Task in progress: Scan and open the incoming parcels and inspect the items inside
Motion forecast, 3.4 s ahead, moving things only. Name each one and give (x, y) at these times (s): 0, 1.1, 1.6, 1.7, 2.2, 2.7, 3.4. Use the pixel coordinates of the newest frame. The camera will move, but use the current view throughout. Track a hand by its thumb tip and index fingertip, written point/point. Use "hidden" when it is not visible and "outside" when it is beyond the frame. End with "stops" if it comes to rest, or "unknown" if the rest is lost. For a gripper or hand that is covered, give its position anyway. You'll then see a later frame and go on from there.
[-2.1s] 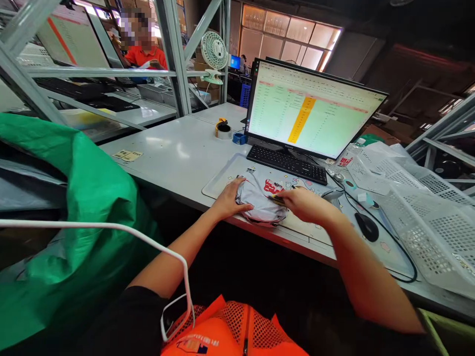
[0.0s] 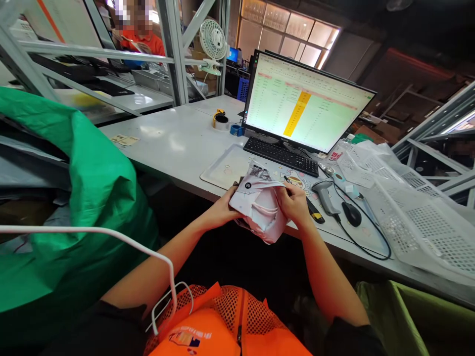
white plastic mailer bag: (260, 203) (273, 265) hidden hidden hidden hidden hidden
small white paper gift bag: (266, 216) (281, 305) (253, 218) (252, 206) (275, 232) (253, 260) (258, 262)
left hand: (250, 214)/(246, 190) (265, 321)/(283, 276) (233, 217)/(231, 205) (240, 207)/(234, 194) (260, 221)/(258, 215) (240, 233)/(242, 236) (248, 232)/(237, 235)
right hand: (279, 185)/(275, 194) (286, 249)/(286, 273) unknown

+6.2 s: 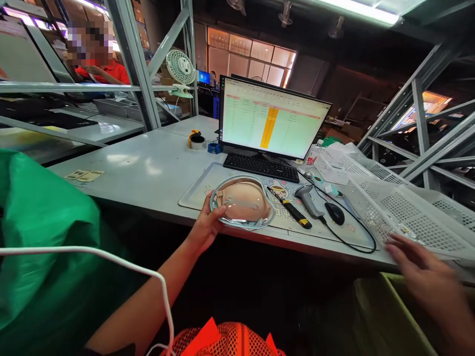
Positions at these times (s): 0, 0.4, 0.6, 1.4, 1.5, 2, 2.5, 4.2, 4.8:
clear round zip case: (243, 203) (256, 216) (250, 231) (247, 259) (250, 270) (252, 220) (246, 238) (241, 192) (238, 186)
beige adhesive bra: (243, 202) (255, 216) (249, 234) (244, 261) (246, 269) (251, 218) (246, 237) (242, 188) (237, 188)
left hand: (228, 205)/(222, 189) (241, 221)/(236, 210) (236, 226)/(232, 208) (242, 253)/(247, 226) (243, 259)/(250, 231) (236, 207)/(251, 213) (239, 226)/(253, 210) (244, 196)/(242, 183) (237, 176)/(238, 177)
right hand: (368, 242)/(367, 232) (268, 218)/(279, 195) (262, 241)/(271, 208) (273, 251)/(265, 254) (270, 252)/(268, 255) (283, 214)/(282, 211) (271, 203)/(268, 205) unknown

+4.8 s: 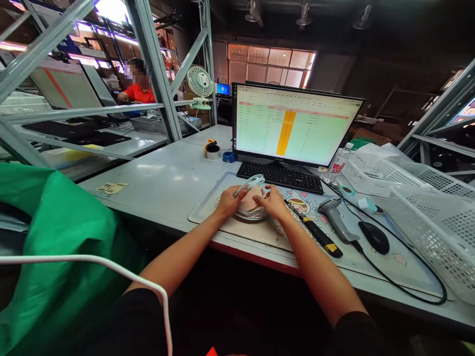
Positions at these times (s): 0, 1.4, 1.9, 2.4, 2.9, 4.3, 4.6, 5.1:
clear round zip case: (251, 200) (241, 187) stops
beige adhesive bra: (250, 203) (281, 184) (289, 199) (279, 198) (267, 183) stops
left hand: (249, 190)/(251, 189) (279, 211)/(291, 195) (273, 205)/(285, 178) (269, 175)/(267, 178) (250, 159)/(256, 166) (245, 159)/(248, 156) (246, 159)/(248, 160) (248, 160)/(249, 164)
right hand: (255, 198)/(260, 192) (299, 184)/(292, 181) (294, 184)/(288, 187) (283, 193)/(278, 201) (276, 202)/(273, 199) (277, 199)/(276, 201) stops

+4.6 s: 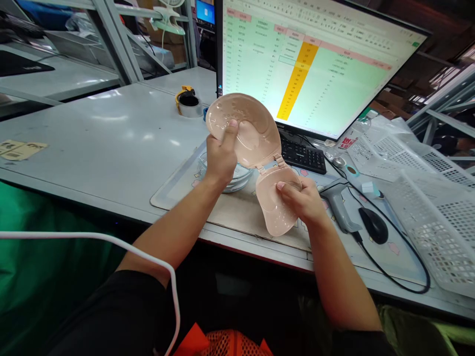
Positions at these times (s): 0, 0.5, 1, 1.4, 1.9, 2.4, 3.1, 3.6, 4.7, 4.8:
clear round zip case: (229, 172) (229, 172) (229, 172) (229, 172) (229, 172) (229, 172) (229, 172) (231, 174) (257, 192) (253, 192)
beige adhesive bra: (263, 160) (262, 162) (270, 161) (271, 160) (282, 188) (284, 198) (268, 159) (294, 167) (254, 190) (250, 190)
left hand: (236, 117)/(239, 120) (239, 120)/(240, 127) (270, 148)/(261, 130) (272, 157)/(266, 157) (270, 179)/(285, 161) (268, 215)/(286, 161) (265, 143)/(251, 146) (229, 192)/(229, 150) (246, 198)/(244, 170) (243, 197)/(242, 168)
right hand: (277, 183)/(277, 187) (275, 181)/(274, 186) (280, 177)/(278, 181) (280, 177)/(277, 180) (289, 168)/(284, 173) (305, 157)/(284, 174) (272, 178)/(284, 155) (302, 166)/(309, 159) (257, 188)/(250, 186) (261, 191)/(252, 184)

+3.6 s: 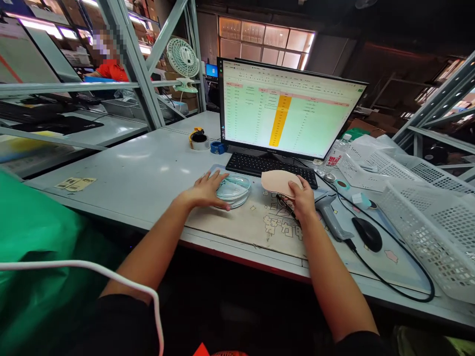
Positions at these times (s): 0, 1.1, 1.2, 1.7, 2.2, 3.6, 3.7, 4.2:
clear round zip case: (231, 191) (251, 204) (248, 204) (248, 203) (247, 205) (239, 203) (236, 199) (242, 193)
beige adhesive bra: (281, 183) (251, 204) (248, 204) (246, 203) (246, 202) (238, 202) (235, 197) (242, 195)
left hand: (231, 208)/(230, 173) (246, 212)/(244, 188) (243, 211)/(242, 187) (240, 212)/(241, 189) (241, 214)/(239, 190) (230, 213)/(231, 191) (225, 208)/(228, 187) (350, 192)/(361, 192)
right hand: (289, 181)/(296, 176) (255, 203)/(249, 202) (258, 205)/(251, 200) (257, 214)/(252, 197) (261, 209)/(257, 211) (297, 188)/(291, 177) (340, 179)/(334, 174) unknown

